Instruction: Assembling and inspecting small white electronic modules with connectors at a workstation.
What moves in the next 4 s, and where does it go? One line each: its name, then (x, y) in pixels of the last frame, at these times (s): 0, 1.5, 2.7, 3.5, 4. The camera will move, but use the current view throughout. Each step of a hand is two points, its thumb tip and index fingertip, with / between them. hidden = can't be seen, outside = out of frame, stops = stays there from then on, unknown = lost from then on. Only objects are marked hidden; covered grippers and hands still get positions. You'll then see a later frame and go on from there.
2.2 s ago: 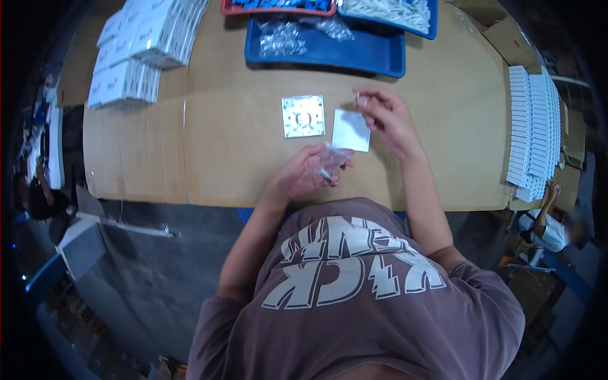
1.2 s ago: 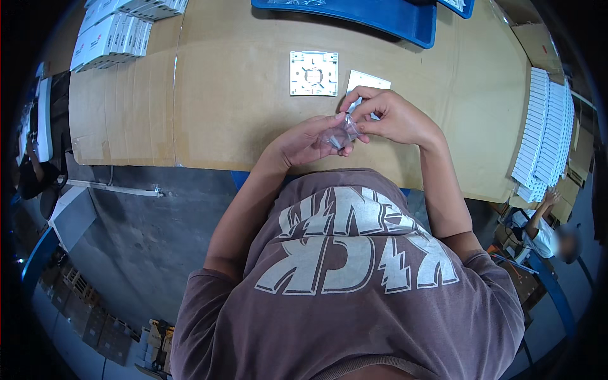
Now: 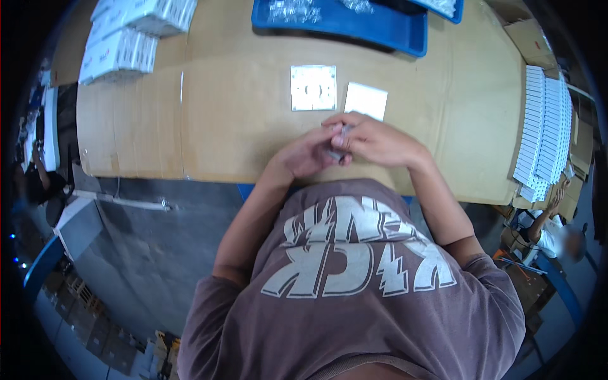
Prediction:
small clear zip bag of parts: (337, 145) (331, 132) (343, 113) (344, 114) (360, 158)
small white plastic sleeve: hidden (435, 0) (353, 98) hidden hidden
left hand: (334, 127)/(350, 135) (316, 114)/(348, 123) (335, 89)/(358, 95) (334, 93)/(357, 97) (359, 154)/(369, 154)
right hand: (335, 138)/(339, 152) (439, 4)/(437, 0) (359, 100)/(345, 112) (347, 106)/(339, 113) outside

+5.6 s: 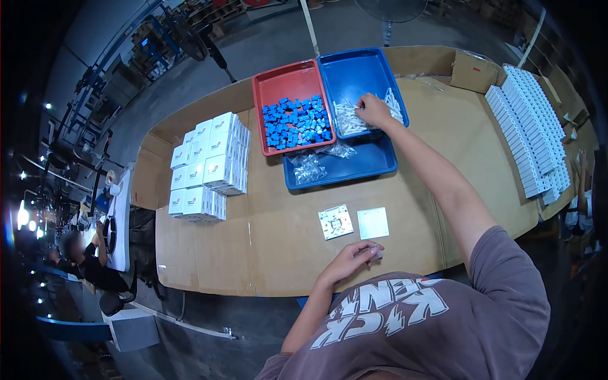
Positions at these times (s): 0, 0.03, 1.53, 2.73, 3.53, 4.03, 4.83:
small clear zip bag of parts: (375, 255) (375, 254) (357, 240) (367, 241) (366, 248) (373, 244) (366, 234)
small white plastic sleeve: hidden hidden (356, 136) (370, 230) hidden hidden hidden
left hand: (374, 250)/(381, 252) (374, 250)/(381, 251) (345, 233)/(363, 229) (359, 228)/(377, 226) (357, 234)/(376, 230) (362, 237)/(379, 234) (361, 239)/(375, 236)
right hand: (358, 110)/(360, 106) (358, 110)/(361, 105) (365, 139)/(357, 135) (376, 232)/(372, 230) (371, 246)/(369, 247) (377, 233)/(374, 228) (378, 223)/(376, 217)

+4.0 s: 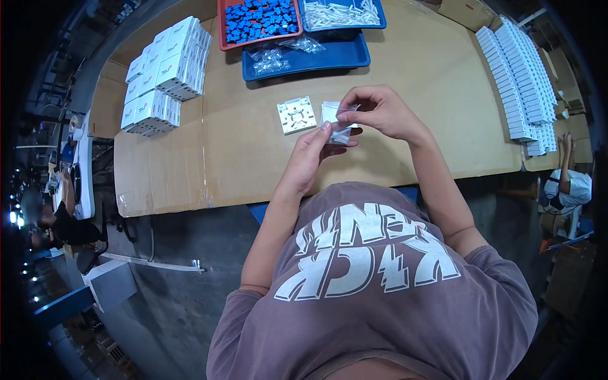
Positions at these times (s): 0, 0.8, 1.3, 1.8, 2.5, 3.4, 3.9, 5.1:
small clear zip bag of parts: (340, 132) (332, 120) (322, 114) (314, 108) (315, 109) (312, 113) stops
left hand: (326, 122)/(348, 123) (326, 125)/(344, 128) (313, 113)/(312, 109) (301, 105)/(302, 103) (304, 108)/(302, 107) (308, 110)/(306, 107) (302, 106)/(304, 104) (288, 101)/(299, 100)
right hand: (344, 118)/(341, 113) (346, 106)/(344, 101) (334, 106)/(332, 96) (326, 101)/(323, 98) (326, 101)/(322, 99) (317, 106)/(314, 105) (318, 104)/(314, 101) (327, 98)/(324, 102)

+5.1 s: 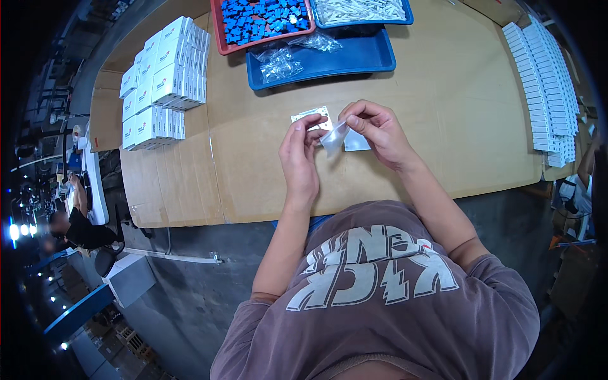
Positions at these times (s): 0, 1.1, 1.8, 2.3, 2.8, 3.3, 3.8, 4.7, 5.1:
small clear zip bag of parts: (333, 138) (341, 134) (336, 127) (330, 125) (328, 130) (321, 132) (323, 133) (322, 139) (323, 141)
left hand: (303, 121)/(316, 118) (326, 141)/(322, 135) (327, 139)/(322, 130) (319, 134)/(310, 127) (311, 131)/(309, 123) (302, 130)/(299, 122) stops
right hand: (348, 119)/(344, 122) (340, 146)/(339, 122) (340, 129)/(335, 112) (340, 129)/(339, 112) (343, 126)/(338, 118) (338, 135)/(333, 122) (342, 128)/(335, 118) (339, 135)/(333, 128) (338, 135)/(332, 129)

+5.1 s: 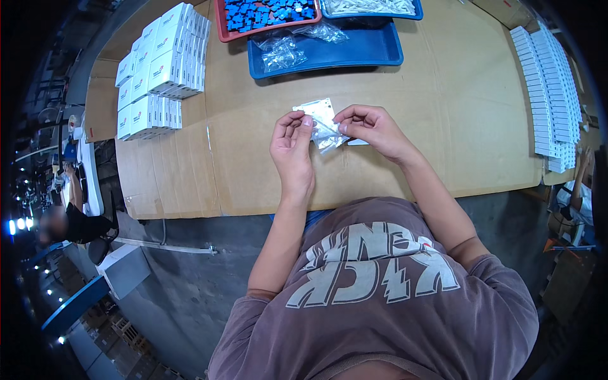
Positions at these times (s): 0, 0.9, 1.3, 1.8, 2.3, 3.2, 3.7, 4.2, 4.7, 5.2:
small clear zip bag of parts: (326, 135) (326, 135) (332, 126) (327, 125) (330, 128) (326, 132) (325, 128) (317, 113) (315, 113) (314, 122)
left hand: (307, 121)/(302, 113) (317, 124)/(313, 117) (318, 124)/(311, 110) (314, 129)/(312, 118) (320, 137)/(321, 128) (315, 125)/(322, 122) (313, 133)/(318, 126) (305, 117)/(312, 110) (306, 121)/(305, 112) (303, 130)/(302, 122)
right hand: (341, 129)/(335, 123) (340, 138)/(331, 124) (343, 124)/(336, 107) (342, 128)/(334, 114) (343, 124)/(338, 122) (343, 121)/(335, 121) (341, 123)/(331, 123) (336, 106)/(326, 105) (332, 112)/(329, 110) (329, 123)/(330, 119)

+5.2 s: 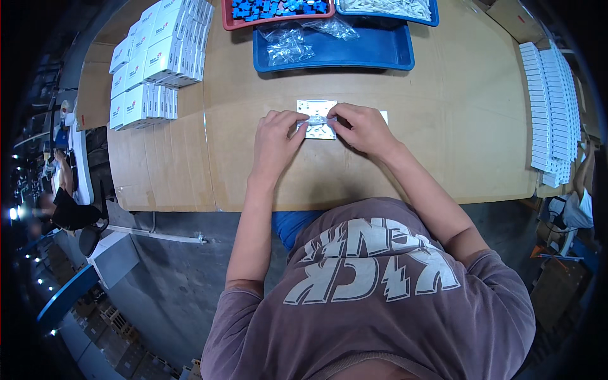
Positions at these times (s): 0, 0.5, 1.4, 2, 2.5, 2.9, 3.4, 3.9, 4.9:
left hand: (305, 128)/(305, 120) (303, 124)/(305, 117) (317, 140)/(309, 128) (323, 143)/(308, 120) stops
right hand: (333, 123)/(334, 119) (331, 127)/(332, 122) (336, 124)/(335, 119) (358, 111)/(354, 106) (363, 45)/(356, 36) outside outside unknown

